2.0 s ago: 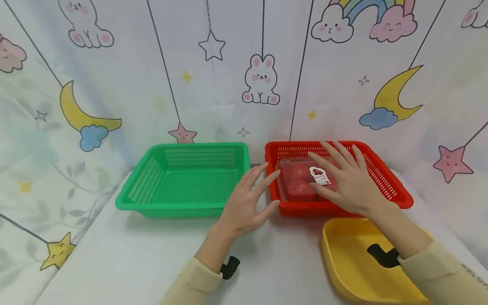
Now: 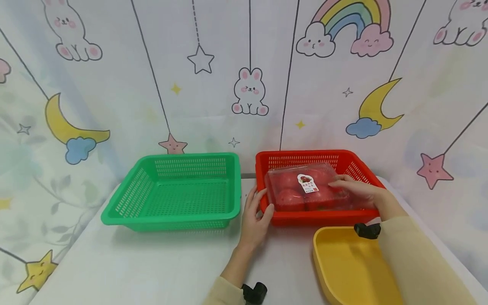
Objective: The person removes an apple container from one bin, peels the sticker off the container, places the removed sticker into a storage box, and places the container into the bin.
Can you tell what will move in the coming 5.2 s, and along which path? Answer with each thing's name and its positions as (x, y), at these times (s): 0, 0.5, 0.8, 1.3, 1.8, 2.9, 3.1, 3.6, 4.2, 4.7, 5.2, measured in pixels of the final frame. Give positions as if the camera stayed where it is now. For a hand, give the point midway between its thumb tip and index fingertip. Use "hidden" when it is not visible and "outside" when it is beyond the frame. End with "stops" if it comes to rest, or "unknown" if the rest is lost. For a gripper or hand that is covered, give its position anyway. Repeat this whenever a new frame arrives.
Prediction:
clear plastic container of red apples: (309, 186) (310, 184) (314, 180) (317, 172) (305, 170) (245, 224) (240, 237) (235, 265) (240, 272) (241, 268) (241, 267)
white fruit label sticker: (307, 183) (306, 180) (311, 175) (315, 164) (304, 159) (245, 216) (240, 229) (237, 258) (242, 263) stops
left hand: (273, 199) (272, 198) (272, 197) (270, 193) (259, 181) (193, 220) (184, 234) (182, 267) (195, 271) (197, 266) (194, 242)
right hand: (334, 182) (334, 174) (339, 168) (348, 160) (340, 158) (293, 214) (288, 226) (284, 254) (283, 261) (283, 259) (287, 229)

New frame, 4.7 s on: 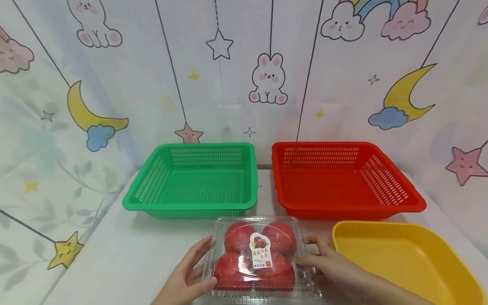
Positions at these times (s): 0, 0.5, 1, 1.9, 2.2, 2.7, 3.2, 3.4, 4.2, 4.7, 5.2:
white fruit label sticker: (261, 251) (260, 251) (260, 251) (260, 251) (261, 253) (261, 252) (287, 238) (309, 236) (366, 253) (364, 262) (361, 263)
left hand: (215, 254) (212, 231) (222, 224) stops
right hand: (301, 252) (306, 222) (272, 218) (255, 240) (258, 242) (259, 239) (290, 222) (313, 222) (376, 242) (374, 250) (376, 240)

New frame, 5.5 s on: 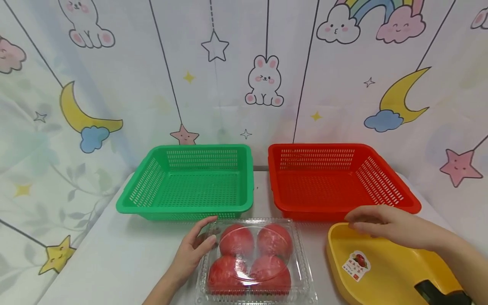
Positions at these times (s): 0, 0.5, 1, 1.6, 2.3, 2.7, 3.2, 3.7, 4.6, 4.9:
clear plastic container of red apples: (255, 261) (255, 261) (255, 261) (255, 261) (254, 261) (254, 260) (255, 259) (252, 259) (245, 190) (234, 170)
left hand: (217, 228) (216, 228) (215, 229) (209, 239) (209, 240) (206, 236) (188, 218) (172, 210) stops
right hand: (355, 227) (307, 221) (297, 232) (297, 243) (295, 249) (294, 248) (296, 248) (298, 250) (294, 186) (277, 168)

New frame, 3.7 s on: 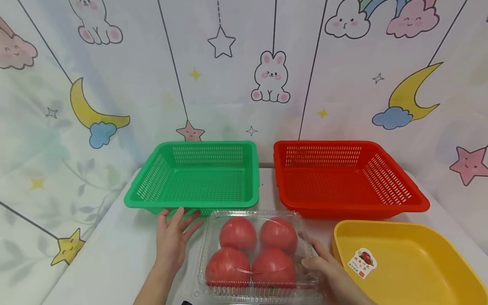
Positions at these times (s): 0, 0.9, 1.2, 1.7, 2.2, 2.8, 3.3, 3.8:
clear plastic container of red apples: (257, 255) (251, 187) (241, 167) (215, 154) (201, 167) (197, 178) (196, 181) (193, 181)
right hand: (304, 246) (300, 183) (283, 165) (250, 152) (233, 158) (225, 168) stops

